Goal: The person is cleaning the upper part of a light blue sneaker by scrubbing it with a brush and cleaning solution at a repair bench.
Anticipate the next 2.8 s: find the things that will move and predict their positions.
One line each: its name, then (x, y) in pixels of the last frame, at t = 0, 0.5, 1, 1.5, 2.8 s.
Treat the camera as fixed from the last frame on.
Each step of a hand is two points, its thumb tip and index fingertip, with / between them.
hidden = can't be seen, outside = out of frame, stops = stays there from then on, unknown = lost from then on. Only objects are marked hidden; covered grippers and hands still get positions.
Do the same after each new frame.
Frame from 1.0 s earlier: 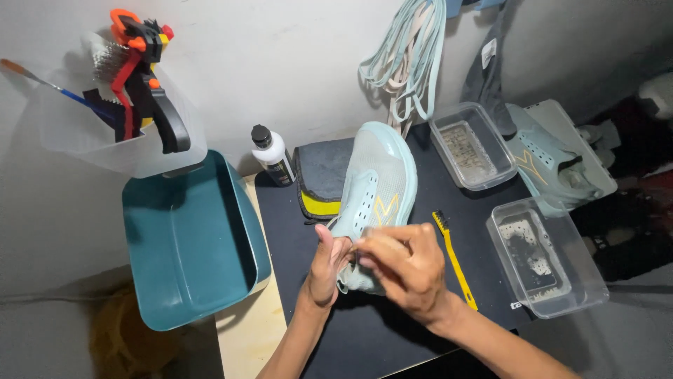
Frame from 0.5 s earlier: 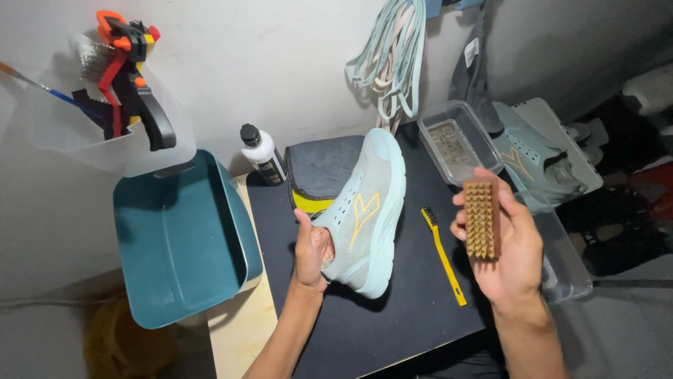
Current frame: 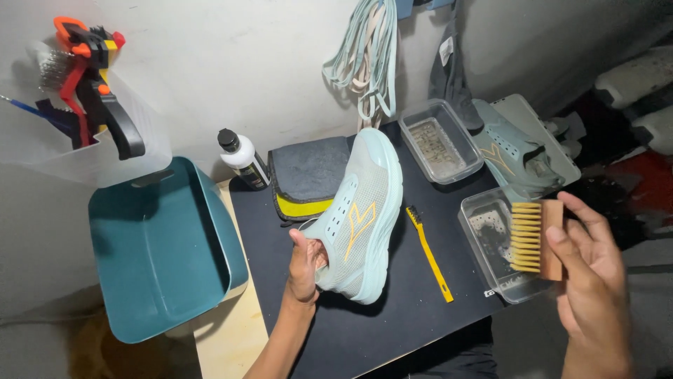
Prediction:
light blue sneaker: (359, 218) (363, 219) (400, 234) (371, 251) hidden
wooden scrub brush: (538, 239) (506, 240) (505, 224) (392, 293) (393, 164)
left hand: (293, 233)/(342, 213) (296, 240)/(346, 218) (340, 279)/(400, 237) (352, 367)/(372, 280) unknown
right hand: (554, 230)/(562, 198) (497, 249)/(515, 220) (508, 220)/(520, 181) (391, 276)/(396, 250) (399, 182)/(404, 148)

